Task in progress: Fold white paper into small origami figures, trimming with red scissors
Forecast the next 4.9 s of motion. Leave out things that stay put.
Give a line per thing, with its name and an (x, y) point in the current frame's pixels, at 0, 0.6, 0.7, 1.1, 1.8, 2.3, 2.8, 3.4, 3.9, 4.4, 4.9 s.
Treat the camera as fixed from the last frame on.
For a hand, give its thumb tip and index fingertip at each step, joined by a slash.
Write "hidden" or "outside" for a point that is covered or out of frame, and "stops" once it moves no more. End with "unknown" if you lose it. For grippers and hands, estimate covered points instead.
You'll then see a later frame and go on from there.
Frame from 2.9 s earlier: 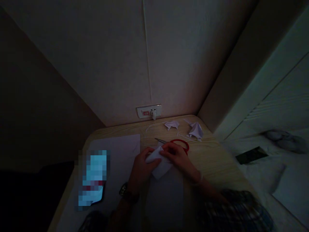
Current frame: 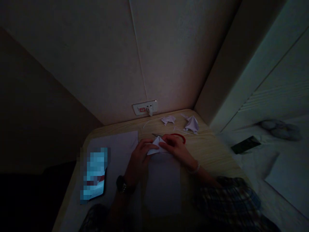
left hand: (153, 152)/(159, 150) (153, 155)/(156, 144) (151, 155)/(157, 148) (152, 155)/(157, 156) (156, 149)/(155, 148) (155, 145)/(154, 142) (153, 143)/(153, 146) (156, 147)/(153, 143) (155, 147)/(153, 147) (153, 143)/(152, 148) (155, 145)/(151, 149)
right hand: (157, 143)/(155, 139) (158, 144)/(155, 141) (158, 145)/(155, 142) (157, 148)/(153, 145) (156, 146)/(153, 142) (155, 147)/(153, 143) (154, 147)/(153, 144) (155, 147)/(154, 145) (155, 146)/(155, 144) (155, 147)/(159, 151) (155, 146)/(155, 145)

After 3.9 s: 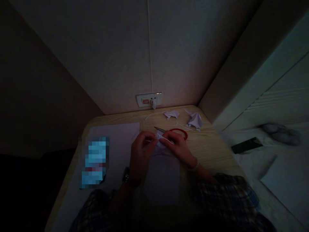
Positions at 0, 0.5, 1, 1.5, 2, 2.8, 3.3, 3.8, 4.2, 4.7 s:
white folded origami paper: (160, 142) (160, 142) (160, 142) (160, 142) (160, 143) (154, 139) (161, 141) (160, 129) (162, 128) (164, 130)
left hand: (158, 139)/(155, 140) (156, 136)/(154, 140) (158, 137)/(153, 142) (159, 139)/(154, 142) (159, 138)/(158, 137) (143, 131)/(142, 128) (153, 135)/(153, 132) (150, 134)/(151, 132) (156, 135)/(155, 140) (161, 137)/(157, 140)
right hand: (158, 139)/(157, 137) (157, 140)/(160, 144) (158, 139)/(157, 138) (157, 140)/(155, 136) (156, 142)/(156, 142) (169, 138)/(162, 128) (160, 138)/(158, 137) (177, 126)/(178, 121) (168, 134)/(168, 134) (169, 134)/(171, 135)

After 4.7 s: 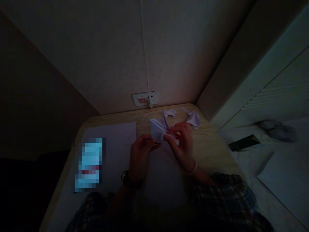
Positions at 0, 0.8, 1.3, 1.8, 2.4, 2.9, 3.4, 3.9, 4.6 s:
white folded origami paper: (161, 130) (162, 129) (159, 128) (159, 129) (158, 130) (156, 127) (159, 130) (159, 129) (155, 134)
left hand: (158, 138)/(154, 141) (156, 138)/(153, 141) (153, 136)/(152, 132) (152, 136)/(152, 134) (156, 137)/(156, 133) (157, 137)/(158, 136) (158, 138)/(158, 134) (159, 139)/(159, 135) (154, 135)/(154, 132)
right hand: (166, 134)/(168, 135) (161, 133)/(164, 137) (160, 134)/(163, 138) (156, 136)/(162, 139) (160, 137)/(162, 132) (161, 136)/(172, 129) (160, 134)/(159, 130) (160, 134)/(158, 130) (157, 135)/(156, 130)

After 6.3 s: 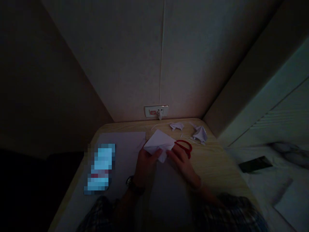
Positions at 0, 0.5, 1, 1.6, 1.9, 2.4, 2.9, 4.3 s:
white folded origami paper: (160, 143) (163, 150) (160, 141) (159, 142) (158, 142) stops
right hand: (165, 149)/(164, 143) (169, 143)/(167, 139) (161, 150)/(159, 147) (167, 150)/(168, 144) (168, 152)/(164, 149) (168, 157)/(158, 155) (166, 157)/(157, 155) (158, 153)/(156, 149)

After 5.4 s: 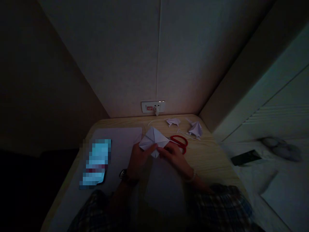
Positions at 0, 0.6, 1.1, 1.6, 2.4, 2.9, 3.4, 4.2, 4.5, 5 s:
white folded origami paper: (154, 142) (160, 137) (162, 134) (161, 135) (160, 137) stops
left hand: (156, 141)/(155, 139) (149, 135)/(154, 134) (149, 137)/(148, 132) (154, 139)/(153, 134) (160, 142)/(160, 137) (160, 142)/(160, 137) (158, 140)/(157, 136) (157, 140)/(156, 135) stops
right hand: (156, 148)/(154, 144) (160, 143)/(159, 139) stops

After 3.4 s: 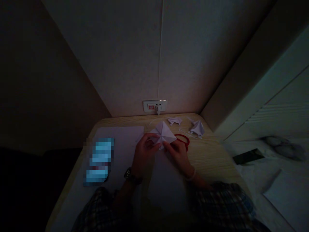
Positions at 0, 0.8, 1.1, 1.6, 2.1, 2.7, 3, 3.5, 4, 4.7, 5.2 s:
white folded origami paper: (162, 135) (162, 135) (162, 136) (161, 136) (163, 138) (157, 134) (156, 134) (155, 139) (154, 138) (152, 138) (151, 138)
left hand: (160, 139)/(160, 135) (159, 139)/(158, 134) (158, 138)/(156, 134) (158, 139)/(157, 134) (160, 140)/(159, 136) (158, 139)/(154, 138) (160, 142)/(135, 124) (158, 140)/(149, 129) (161, 143)/(149, 132) (158, 139)/(147, 133) (157, 139)/(147, 133)

